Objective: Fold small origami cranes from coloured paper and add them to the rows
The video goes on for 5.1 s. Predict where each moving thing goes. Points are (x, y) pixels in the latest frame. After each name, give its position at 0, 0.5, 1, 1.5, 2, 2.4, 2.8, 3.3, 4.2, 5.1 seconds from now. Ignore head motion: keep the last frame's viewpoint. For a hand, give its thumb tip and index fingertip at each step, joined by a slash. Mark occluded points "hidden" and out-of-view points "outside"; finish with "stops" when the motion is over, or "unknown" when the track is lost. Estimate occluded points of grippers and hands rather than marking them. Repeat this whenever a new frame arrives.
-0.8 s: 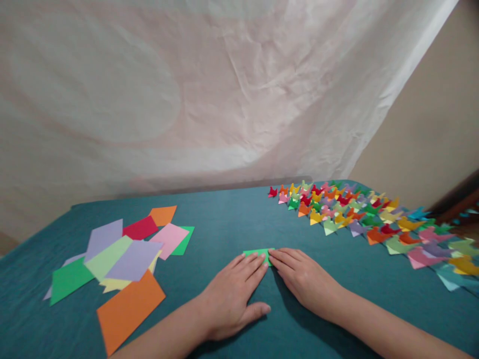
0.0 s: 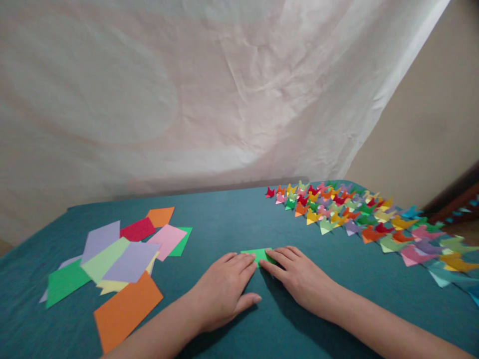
small green origami paper: (258, 257) (258, 258) (258, 258) (258, 258) (257, 259) (257, 258) (257, 258) (257, 258) (260, 268) (259, 264)
left hand: (262, 302)/(261, 267) (263, 303)/(262, 268) (261, 300)/(261, 269) (264, 303)/(266, 269) (263, 295)/(261, 272) (255, 290)/(246, 276) (254, 288)/(247, 278) (247, 277)/(243, 280) (249, 269)/(257, 258) (247, 273)/(255, 269)
right hand: (278, 276)/(261, 264) (277, 279)/(259, 265) (283, 272)/(272, 265) (279, 274)/(270, 270) (275, 280)/(266, 270) (275, 278)/(267, 270) (282, 271)/(278, 270) (287, 260)/(277, 265) (276, 275)/(267, 266) (280, 271)/(264, 267)

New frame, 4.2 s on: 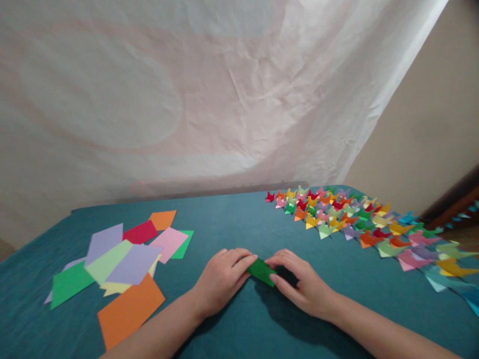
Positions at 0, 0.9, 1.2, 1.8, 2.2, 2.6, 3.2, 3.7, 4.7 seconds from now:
small green origami paper: (260, 270) (260, 267) (259, 266) (260, 262) stops
left hand: (250, 271)/(257, 260) (248, 276)/(256, 272) (252, 281)/(256, 277) (250, 265)/(252, 274) (252, 272)/(260, 258) (276, 322)/(273, 271) (274, 319)/(274, 271) unknown
right hand: (276, 278)/(267, 269) (280, 274)/(264, 269) (279, 272)/(266, 273) (274, 261)/(275, 270) (272, 257)/(273, 264) (270, 254)/(273, 261) (271, 255)/(268, 257) (272, 249)/(271, 255) (273, 255)/(271, 255)

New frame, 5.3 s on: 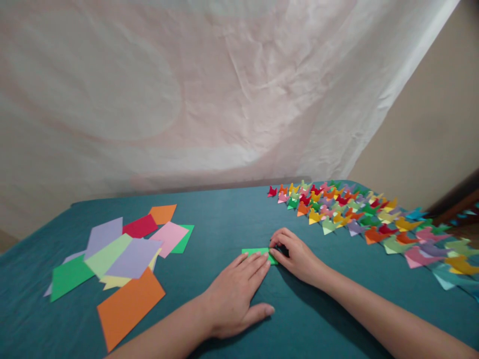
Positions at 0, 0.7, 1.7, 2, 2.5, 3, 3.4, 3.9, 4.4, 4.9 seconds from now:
left hand: (275, 315)/(275, 266) (265, 299)/(263, 259) (262, 291)/(265, 261) (262, 292)/(264, 261) (263, 291)/(263, 261) (262, 294)/(267, 265) (262, 296)/(267, 267) (262, 289)/(263, 269) (255, 286)/(245, 276) (252, 286)/(244, 277)
right hand: (275, 250)/(272, 250) (275, 251)/(272, 250) (271, 266)/(259, 264) (271, 274)/(262, 268) (279, 271)/(273, 271) (280, 272)/(275, 272) (283, 275)/(269, 270) (277, 275)/(268, 267) (278, 275)/(270, 269) (283, 271)/(281, 273)

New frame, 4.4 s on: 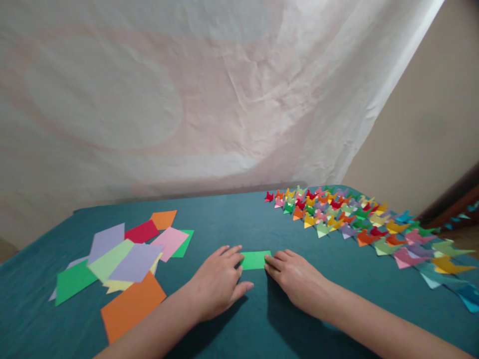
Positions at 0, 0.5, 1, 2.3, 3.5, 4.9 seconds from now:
small green origami paper: (255, 260) (255, 260) (255, 261) (257, 234) (256, 247) (258, 249)
left hand: (252, 287)/(243, 278) (250, 287)/(242, 280) (242, 271)/(241, 275) (252, 240)/(248, 226) (253, 243)/(255, 235) (257, 252)/(257, 242)
right hand: (275, 277)/(267, 271) (280, 273)/(278, 276) (272, 261)/(264, 258) (261, 240)/(264, 243) (267, 243)/(266, 234) (265, 246)/(262, 242)

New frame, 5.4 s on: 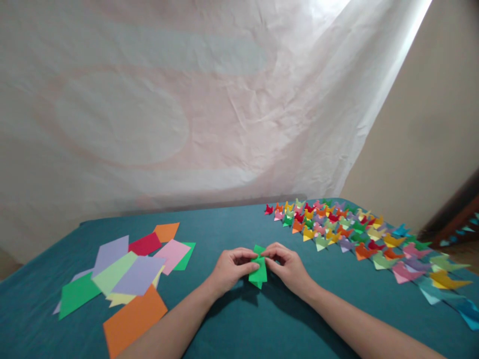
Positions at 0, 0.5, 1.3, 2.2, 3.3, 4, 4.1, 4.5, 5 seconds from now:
left hand: (259, 267)/(259, 260) (257, 260)/(256, 264) (253, 254)/(252, 256) (254, 255)/(252, 251) (255, 257)/(253, 258) (254, 258)/(253, 264) (256, 261)/(255, 267) (259, 263)/(258, 272) (254, 256)/(258, 261)
right hand: (265, 259)/(262, 259) (267, 257)/(260, 258) (267, 258)/(265, 259) (264, 259)/(266, 263) (267, 256)/(268, 263) (266, 259)/(267, 265) (265, 261)/(266, 265) (266, 262)/(267, 270) (265, 258)/(265, 265)

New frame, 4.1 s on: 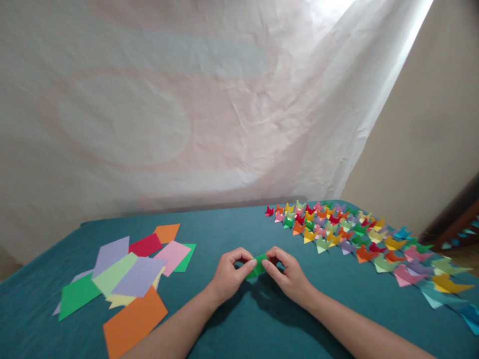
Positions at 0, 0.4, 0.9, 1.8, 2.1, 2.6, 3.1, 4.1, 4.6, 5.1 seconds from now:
left hand: (257, 263)/(255, 269) (260, 265)/(259, 274) (255, 258)/(259, 263) (254, 258)/(257, 254) (256, 261)/(260, 253) (260, 267)/(266, 253) (259, 264)/(266, 254) (260, 264)/(263, 261) (260, 265)/(263, 268) (258, 265)/(257, 263)
right hand: (266, 263)/(266, 267) (267, 264)/(267, 273) (266, 260)/(266, 267) (267, 257)/(266, 260) (267, 256)/(267, 260) (267, 258)/(264, 259) (266, 258)/(260, 257) (266, 259)/(258, 259) (263, 261)/(260, 267) (263, 262)/(262, 269)

